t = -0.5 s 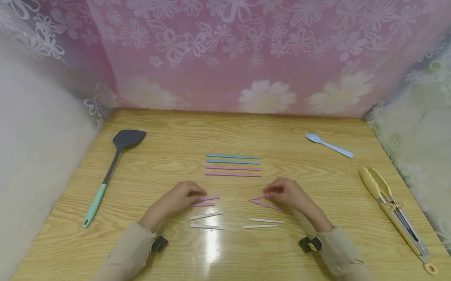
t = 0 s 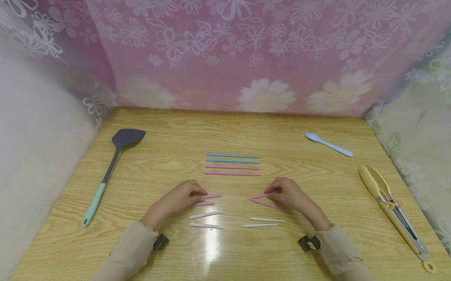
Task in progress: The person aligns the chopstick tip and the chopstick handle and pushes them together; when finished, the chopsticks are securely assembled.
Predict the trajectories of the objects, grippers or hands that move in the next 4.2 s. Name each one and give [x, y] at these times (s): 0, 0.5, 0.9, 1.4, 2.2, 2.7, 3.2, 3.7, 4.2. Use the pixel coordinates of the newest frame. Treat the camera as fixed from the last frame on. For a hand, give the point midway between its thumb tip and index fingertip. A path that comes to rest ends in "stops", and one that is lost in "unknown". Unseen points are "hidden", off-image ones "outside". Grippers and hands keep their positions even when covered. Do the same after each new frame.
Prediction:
pink chopstick handle: [207, 197] [206, 195] [215, 189] [219, 189] [221, 191] [222, 192] [221, 191] [220, 187] [220, 180]
pink chopstick tip: [262, 196] [263, 193] [254, 190] [247, 190] [247, 191] [248, 192] [247, 194] [247, 188] [246, 182]
left hand: [210, 196] [210, 196] [219, 190] [221, 190] [226, 192] [227, 193] [225, 190] [222, 185] [220, 180]
right hand: [271, 194] [271, 194] [262, 191] [255, 194] [252, 193] [252, 195] [252, 195] [256, 191] [253, 183]

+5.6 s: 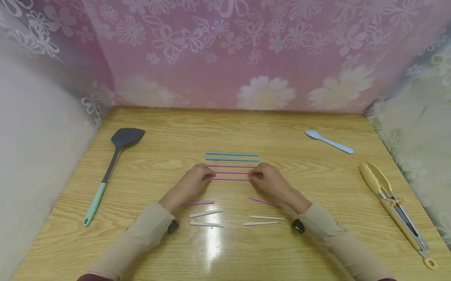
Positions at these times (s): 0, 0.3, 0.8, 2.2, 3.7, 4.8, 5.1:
pink chopstick handle: [199, 203] [199, 203] [199, 203] [216, 198] [222, 200] [220, 190] [219, 188]
pink chopstick tip: [264, 202] [264, 202] [264, 202] [247, 202] [247, 201] [247, 191] [246, 188]
left hand: [219, 178] [217, 179] [211, 194] [224, 197] [229, 200] [225, 190] [221, 186]
right hand: [253, 177] [258, 176] [264, 194] [253, 202] [251, 202] [256, 192] [254, 188]

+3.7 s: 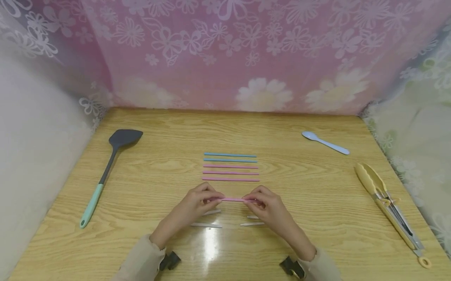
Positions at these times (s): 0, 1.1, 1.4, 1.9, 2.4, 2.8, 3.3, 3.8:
pink chopstick handle: [221, 200] [218, 190] stops
pink chopstick tip: [245, 201] [245, 191] stops
left hand: [227, 201] [223, 190] [219, 187] [220, 187] [220, 187] [220, 187] [216, 198] [215, 213]
right hand: [249, 202] [254, 193] [252, 188] [252, 188] [253, 189] [252, 188] [256, 201] [261, 217]

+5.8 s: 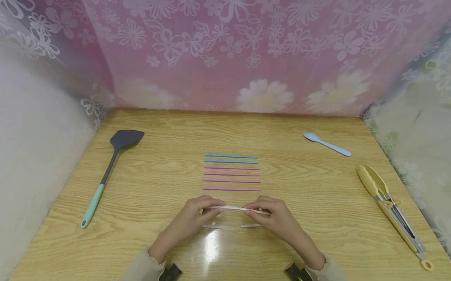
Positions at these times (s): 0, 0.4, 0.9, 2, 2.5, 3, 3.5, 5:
white chopstick handle: [219, 207] [220, 211] [219, 212] [219, 202] [218, 199] stops
white chopstick tip: [252, 211] [254, 214] [251, 215] [250, 204] [248, 199] stops
left hand: [228, 208] [229, 213] [228, 214] [222, 202] [219, 200] stops
right hand: [250, 211] [251, 217] [248, 218] [256, 206] [257, 200] [255, 200] [255, 199] [259, 195]

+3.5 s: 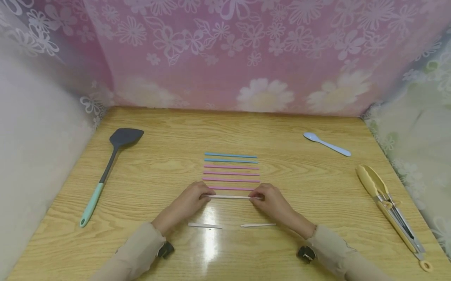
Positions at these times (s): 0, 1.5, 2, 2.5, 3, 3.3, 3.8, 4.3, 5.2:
white chopstick handle: [205, 226] [205, 226] [205, 226] [207, 226] [216, 216] [218, 210] [218, 210] [220, 210] [221, 211]
white chopstick tip: [258, 225] [258, 225] [258, 225] [256, 227] [250, 221] [247, 215] [246, 213] [248, 211] [251, 214]
left hand: [218, 196] [217, 197] [218, 216] [217, 225] [222, 217] [225, 211] stops
right hand: [254, 199] [259, 195] [259, 217] [260, 224] [254, 220] [253, 215] [252, 214] stops

